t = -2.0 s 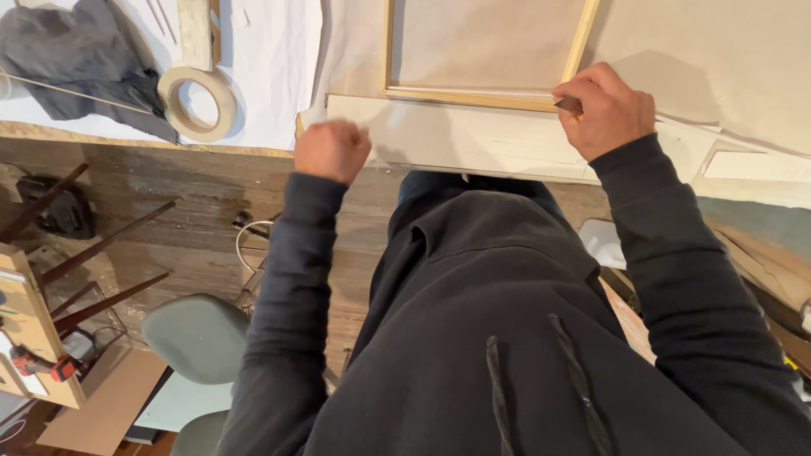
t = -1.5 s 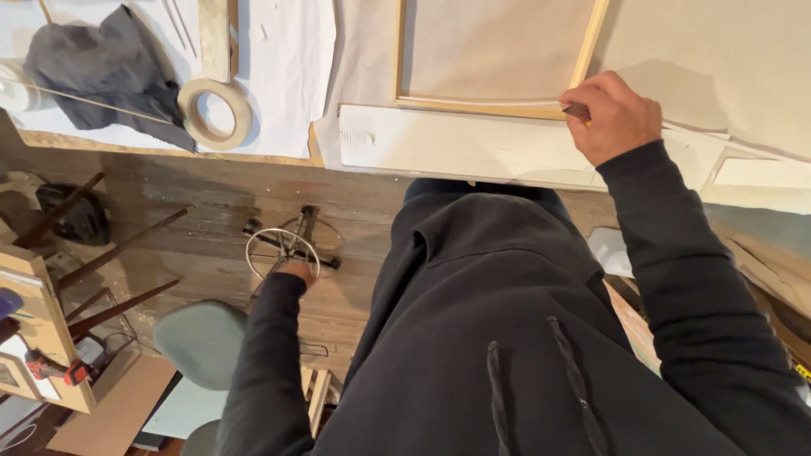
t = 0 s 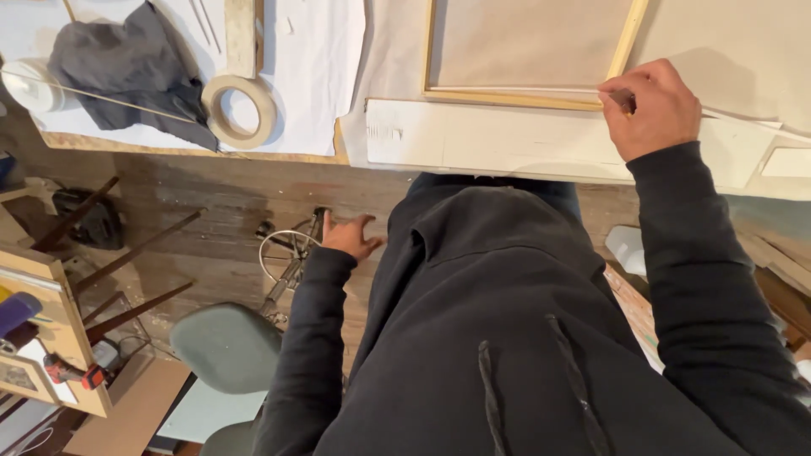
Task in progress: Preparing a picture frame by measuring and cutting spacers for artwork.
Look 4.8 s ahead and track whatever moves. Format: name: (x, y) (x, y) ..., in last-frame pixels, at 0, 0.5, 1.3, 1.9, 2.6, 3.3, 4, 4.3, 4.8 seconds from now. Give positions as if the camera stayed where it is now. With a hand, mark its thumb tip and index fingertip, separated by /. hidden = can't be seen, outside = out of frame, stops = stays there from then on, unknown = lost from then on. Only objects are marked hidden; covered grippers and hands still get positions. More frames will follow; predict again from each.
orange and black utility knife: (617, 105) (617, 105) hidden hidden hidden hidden hidden hidden (604, 224)
thin white spacer strip: (517, 89) (507, 84) (531, 79) (524, 86) (523, 90) (519, 90) (560, 96) (498, 92) (492, 100)
left hand: (381, 238)/(369, 219) (328, 163)/(352, 83) (444, 92)/(443, 71) (438, 89)/(430, 80) (437, 92)/(430, 83) (435, 91)/(425, 87) (552, 112)/(558, 83) (581, 104)/(588, 94) (581, 117)/(583, 111)
right hand: (608, 101)/(607, 101) (584, 99)/(581, 89) (615, 99)/(618, 85) (606, 101)/(606, 97) (598, 113)/(603, 101) (603, 106)/(599, 102) (587, 113)/(588, 107) (614, 115)/(621, 103) (590, 227)/(578, 218)

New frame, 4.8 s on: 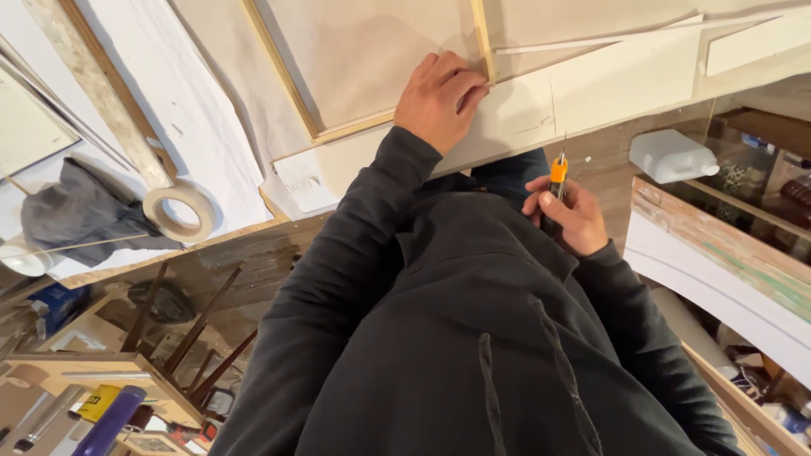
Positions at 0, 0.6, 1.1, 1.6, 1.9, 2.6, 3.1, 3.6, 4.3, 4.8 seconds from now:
orange and black utility knife: (556, 187) (568, 123) (557, 157) (530, 141) (531, 143) (527, 143) (521, 146) (515, 147) (580, 59) (612, 107)
thin white spacer strip: (387, 115) (408, 121) (415, 130) (413, 137) (412, 137) (412, 140) (408, 143) (404, 143) (375, 58) (382, 76)
left hand: (485, 90)/(481, 85) (486, 105)/(503, 88) (490, 109)/(516, 95) (484, 113)/(518, 95) (488, 115)/(517, 98) (486, 122)/(517, 104) (484, 124)/(515, 102) (481, 126)/(512, 102) (373, 8)/outside (288, 48)/(296, 43)
right hand: (551, 190)/(539, 182) (554, 136)/(582, 135) (539, 169)/(563, 157) (521, 161)/(538, 138) (520, 166)/(537, 142) (517, 168)/(534, 143) (511, 164)/(528, 146) (507, 167)/(526, 155) (578, 89)/(593, 58) (497, 111)/(503, 72)

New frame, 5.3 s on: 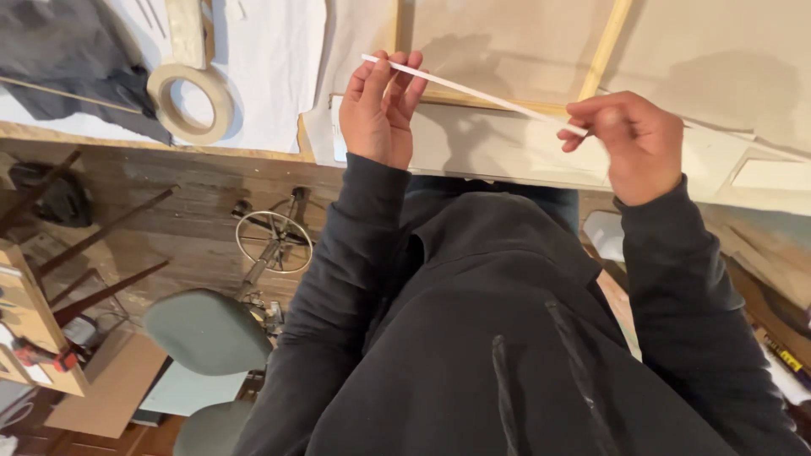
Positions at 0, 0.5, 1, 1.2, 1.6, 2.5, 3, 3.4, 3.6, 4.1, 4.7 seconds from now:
thin white spacer strip: (475, 94) (458, 91) (455, 94) (452, 95) (446, 104) (451, 98) (467, 92) (495, 77) (495, 83) (500, 78) (499, 86)
left hand: (380, 64)/(384, 58) (359, 82)/(368, 85) (341, 79)/(354, 79) (332, 80)/(348, 76) (316, 86)/(335, 76) (327, 88)/(335, 71) (351, 84)/(360, 82) (396, 98)/(383, 72) (405, 99)/(404, 72) (407, 93)/(406, 75) (410, 88)/(409, 78)
right hand: (588, 115)/(578, 110) (569, 98)/(568, 94) (557, 98)/(558, 90) (564, 98)/(565, 90) (571, 112)/(574, 104) (569, 114)/(578, 108) (584, 103)/(584, 94) (618, 85)/(614, 82) (603, 84)/(600, 82) (597, 82)/(598, 83) (583, 115)/(588, 98)

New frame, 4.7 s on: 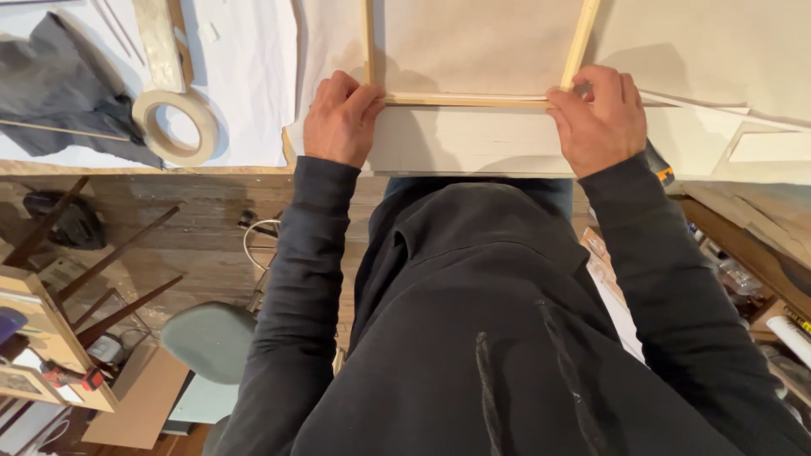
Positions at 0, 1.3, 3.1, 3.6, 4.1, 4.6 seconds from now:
long thin white spacer strip: (748, 117) (748, 117) (748, 117) (766, 141) (659, 152) (570, 272)
light wooden picture frame: (476, 32) (476, 32) (459, 1) (422, 22) stops
left hand: (380, 105)/(378, 96) (372, 101)/(361, 78) (435, 89)/(441, 90) (474, 113)/(476, 106) (485, 135)/(492, 117) (386, 123)/(397, 120)
right hand: (552, 117)/(554, 102) (586, 103)/(612, 76) unknown

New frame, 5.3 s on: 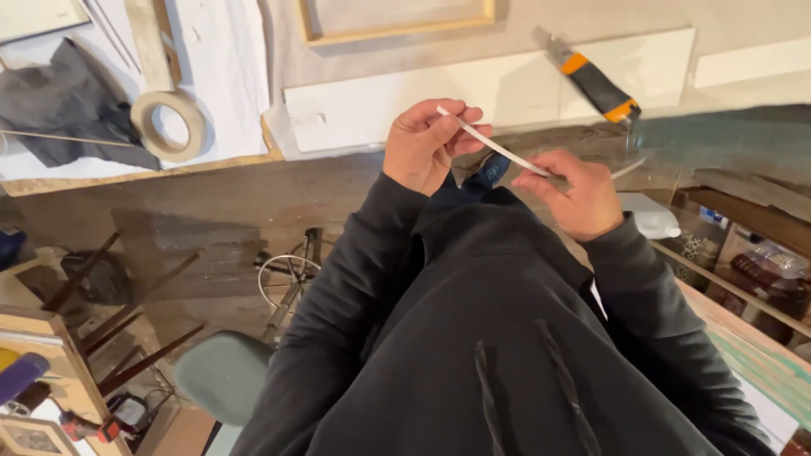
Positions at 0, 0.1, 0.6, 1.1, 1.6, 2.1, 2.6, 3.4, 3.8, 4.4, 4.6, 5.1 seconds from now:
long thin white spacer strip: (545, 174) (558, 179) (641, 235) (654, 249) (632, 234) (569, 154) (472, 36) (466, 29) (470, 19) (480, 16) (486, 13) (511, 1)
light wooden picture frame: (397, 6) (397, 6) (397, 6) (397, 6) (397, 6) (397, 6) (397, 6) (397, 6) (397, 6) outside outside outside
left hand: (448, 114)/(460, 103) (459, 131)/(471, 117) (467, 168)/(475, 152) (489, 174)/(495, 159) (502, 176)/(507, 164) (395, 120)/(394, 110) (311, 88)/(284, 47) (326, 71)/(322, 62) (327, 68)/(321, 61) (324, 65)/(312, 52) (322, 67)/(309, 48) (322, 65)/(314, 62)
right hand: (525, 183)/(529, 161) (540, 184)/(546, 169) (624, 221)/(637, 217) (645, 226)/(642, 221) (617, 214)/(609, 212) (567, 148)/(569, 135) (497, 35)/(501, 34) (484, 42)/(490, 41) (486, 38)/(494, 36) (486, 33)/(485, 38) (480, 34)/(485, 39) (505, 26)/(518, 19)

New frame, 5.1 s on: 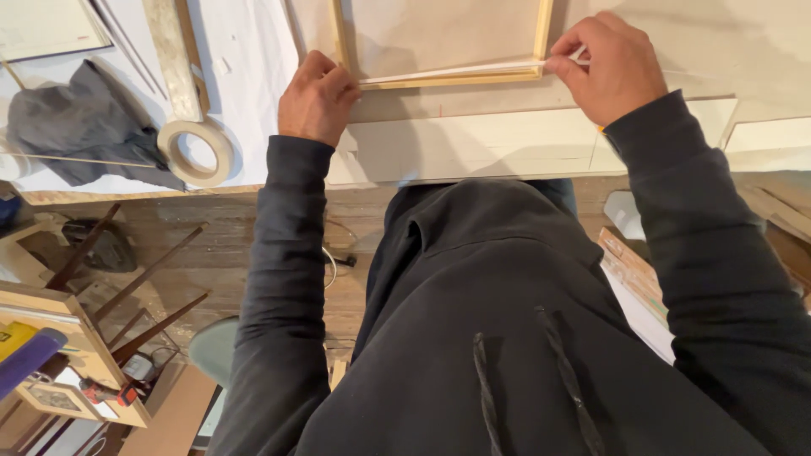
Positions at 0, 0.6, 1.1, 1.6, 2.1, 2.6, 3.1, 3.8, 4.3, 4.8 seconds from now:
orange and black utility knife: hidden hidden hidden (608, 136) (589, 183) (556, 170) (532, 146) (521, 136) (515, 137) (513, 138)
long thin white spacer strip: (570, 61) (569, 70) (567, 72) (577, 78) (574, 79) (575, 78) (568, 81) (564, 80) stops
left hand: (357, 93)/(349, 90) (371, 93)/(361, 80) (518, 84)/(524, 75) (515, 86)/(520, 78) (515, 90)/(519, 81) (513, 91)/(518, 82) (512, 92)/(516, 83) (507, 93)/(517, 84) stops
right hand: (553, 67)/(567, 60) (546, 73)/(553, 69) (548, 77)/(558, 74) (590, 139)/(618, 122) (618, 159)/(609, 136) (552, 182)/(566, 165) (530, 164)/(554, 136) (521, 157)/(542, 129) (522, 158)/(539, 137) (517, 159)/(535, 147)

